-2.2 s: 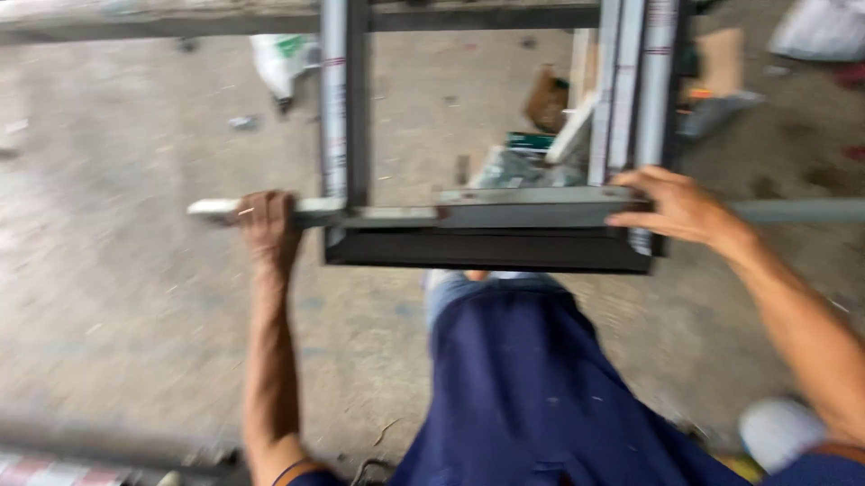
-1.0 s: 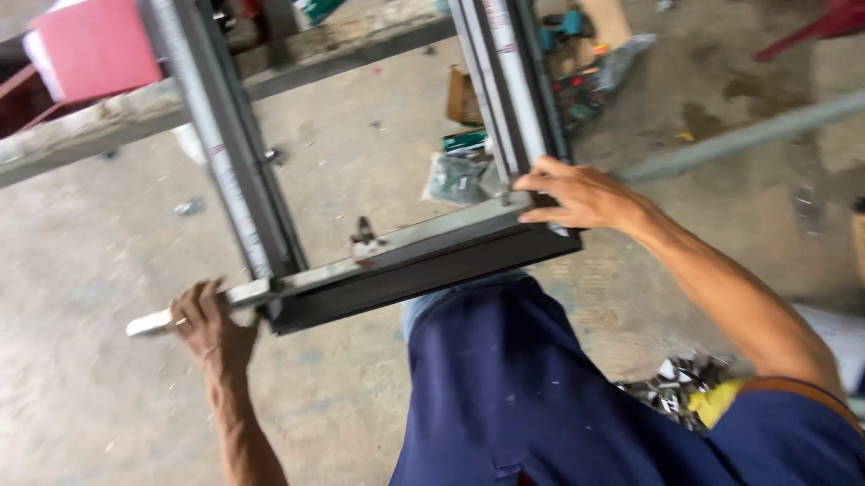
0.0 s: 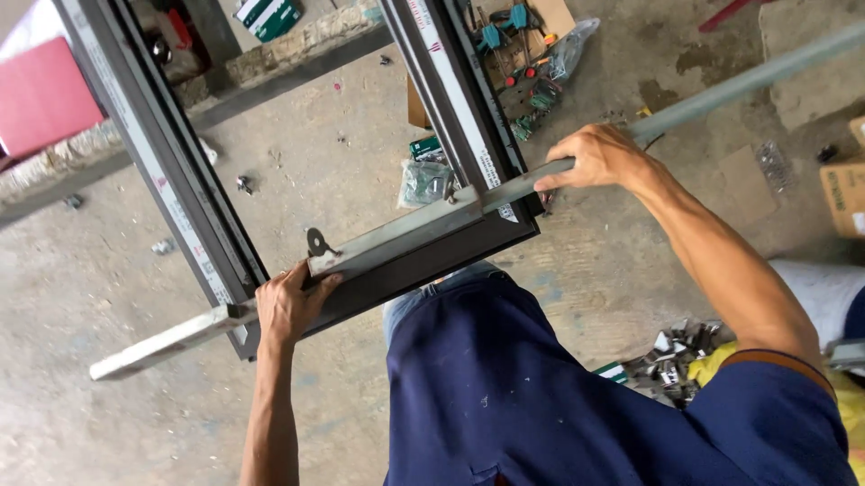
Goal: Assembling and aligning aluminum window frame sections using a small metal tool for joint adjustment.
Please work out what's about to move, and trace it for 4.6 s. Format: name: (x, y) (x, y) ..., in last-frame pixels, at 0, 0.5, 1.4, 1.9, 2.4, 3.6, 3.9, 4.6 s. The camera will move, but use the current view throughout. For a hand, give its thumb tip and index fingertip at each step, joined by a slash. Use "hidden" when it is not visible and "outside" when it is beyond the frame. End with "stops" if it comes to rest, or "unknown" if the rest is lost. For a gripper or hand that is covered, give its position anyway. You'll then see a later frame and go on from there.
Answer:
long grey metal sliding gauge bar with thumb screws: (412, 229) (415, 232) (413, 237) (413, 240) (422, 237) (441, 190) (439, 191) (431, 218)
left hand: (337, 280)/(313, 270) (330, 284)/(310, 265) (343, 293)/(325, 256) (335, 298)/(327, 250) (343, 292)/(327, 253) (365, 258)/(338, 250) (353, 255)/(333, 254) (352, 271)/(328, 261)
right hand: (539, 184)/(555, 170) (535, 188)/(540, 167) (539, 188)/(546, 171) (535, 190)/(541, 172) (545, 193)/(547, 166) (575, 144)/(582, 122) (570, 143)/(574, 124) (558, 176)/(559, 150)

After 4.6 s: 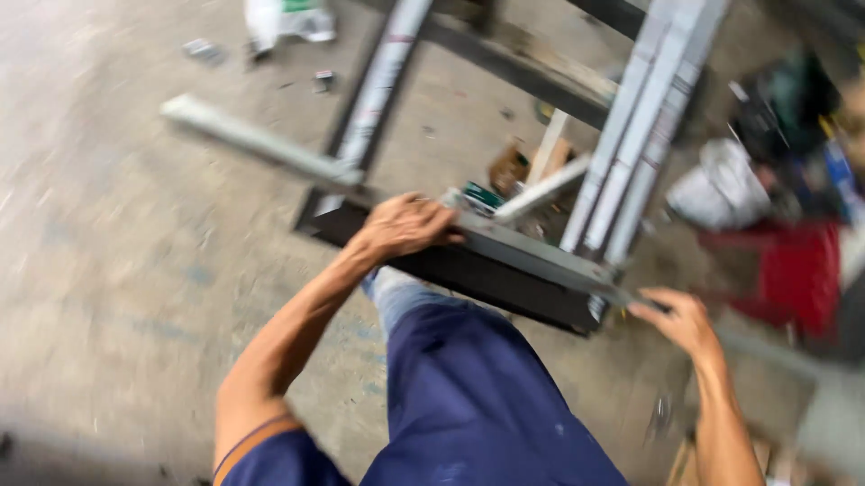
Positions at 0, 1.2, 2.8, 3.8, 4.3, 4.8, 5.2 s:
long grey metal sliding gauge bar with thumb screws: (534, 257) (527, 246) (530, 237) (531, 246) (533, 245) (539, 250) (553, 246)
left hand: (457, 238)/(447, 214) (448, 235)/(441, 214) (444, 223)/(439, 198) (443, 226)/(438, 199) (447, 229)/(444, 199) (457, 231)/(455, 202) (468, 233)/(464, 200)
right hand: (634, 310)/(642, 293) (616, 297)/(621, 285) (602, 217)/(603, 238) (588, 237)/(631, 265) (591, 239)/(614, 230) (622, 259)/(639, 245) (631, 263)/(658, 246)

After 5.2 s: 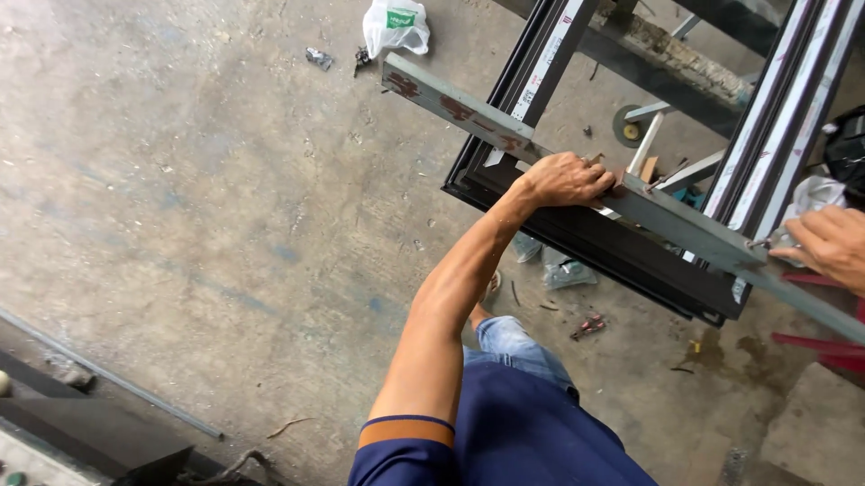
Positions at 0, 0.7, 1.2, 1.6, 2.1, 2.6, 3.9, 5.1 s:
long grey metal sliding gauge bar with thumb screws: (689, 227) (682, 228) (668, 226) (669, 224) (670, 224) (679, 225) (668, 222) (682, 220)
right hand: (768, 253)/(804, 235) (765, 260)/(812, 254) (783, 311)/(793, 285) (793, 310)/(797, 286) (797, 303)/(799, 281) (738, 249)/(772, 254) (637, 180)/(666, 177) (726, 185)/(736, 173)

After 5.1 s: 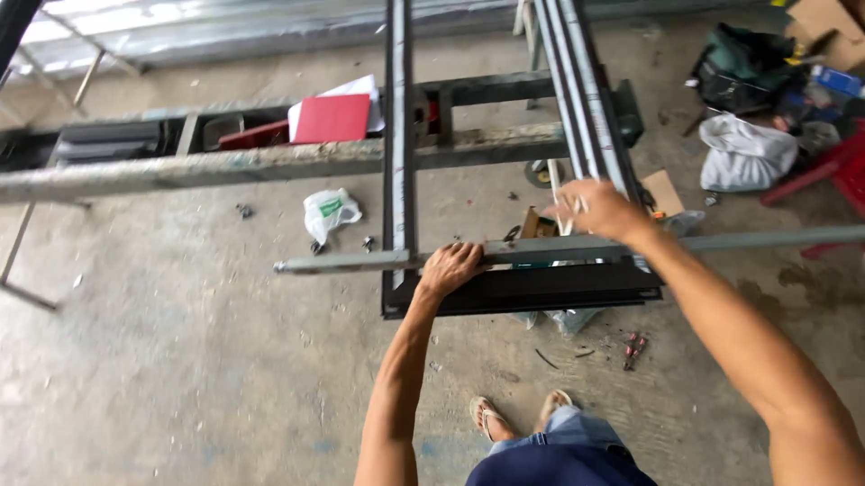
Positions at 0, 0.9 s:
long grey metal sliding gauge bar with thumb screws: (554, 248) (789, 299)
left hand: (490, 264)/(481, 249) (717, 249)/(714, 240)
right hand: (559, 210)/(565, 197) outside/(862, 310)

